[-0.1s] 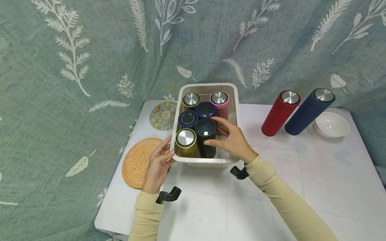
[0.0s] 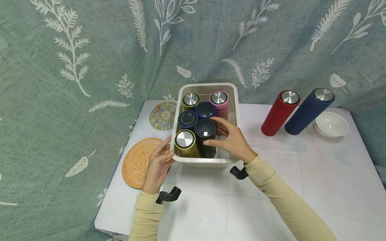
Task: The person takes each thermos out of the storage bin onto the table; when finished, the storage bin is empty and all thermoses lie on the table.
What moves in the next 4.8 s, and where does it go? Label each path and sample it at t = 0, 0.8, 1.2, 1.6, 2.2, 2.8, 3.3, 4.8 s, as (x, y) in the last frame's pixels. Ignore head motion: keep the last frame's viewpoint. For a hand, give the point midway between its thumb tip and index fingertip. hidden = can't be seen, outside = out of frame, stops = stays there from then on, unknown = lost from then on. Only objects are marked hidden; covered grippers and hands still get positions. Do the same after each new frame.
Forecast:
black thermos: (206, 137) (206, 137) (207, 138) (207, 138) (208, 139) (210, 140) (213, 139) (226, 129)
right hand: (200, 130) (197, 130) (198, 131) (198, 132) (198, 133) (201, 134) (203, 133) (220, 124)

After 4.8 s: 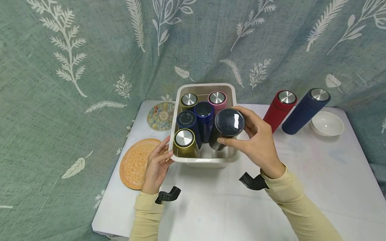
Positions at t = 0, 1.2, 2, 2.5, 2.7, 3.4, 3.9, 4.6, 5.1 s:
black thermos: (225, 129) (254, 121) (269, 118) (260, 124) (257, 126) (254, 128) (253, 124) (253, 119) (251, 116)
right hand: (219, 124) (253, 119) (265, 114) (253, 117) (250, 118) (249, 117) (247, 113) (246, 107) (244, 103)

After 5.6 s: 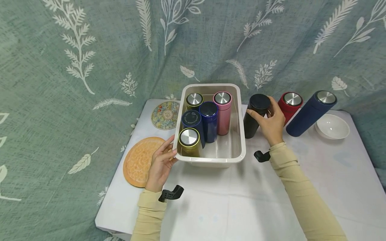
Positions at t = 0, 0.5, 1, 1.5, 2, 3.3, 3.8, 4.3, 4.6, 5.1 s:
right hand: (248, 103) (247, 103) (247, 103) (247, 103) (248, 103) (252, 105) (238, 111) (216, 126) (206, 134) (196, 141)

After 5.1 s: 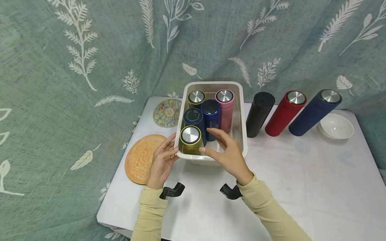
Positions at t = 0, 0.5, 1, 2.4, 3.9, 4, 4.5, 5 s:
gold thermos with silver lid: (192, 141) (192, 141) (191, 140) (191, 142) (207, 140) (208, 140) (215, 138) (227, 134)
right hand: (197, 139) (190, 139) (184, 138) (181, 141) (197, 140) (197, 139) (205, 137) (219, 130)

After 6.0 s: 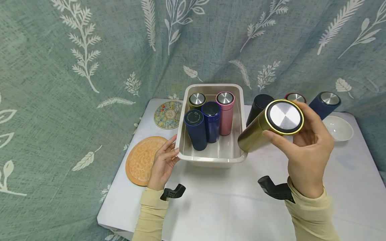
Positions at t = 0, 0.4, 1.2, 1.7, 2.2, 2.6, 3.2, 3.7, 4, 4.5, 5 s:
gold thermos with silver lid: (270, 126) (286, 127) (306, 133) (315, 138) (321, 140) (320, 141) (318, 139) stops
right hand: (272, 119) (290, 119) (310, 123) (317, 125) (327, 127) (326, 128) (322, 127) (322, 128) (321, 128) (319, 130) unknown

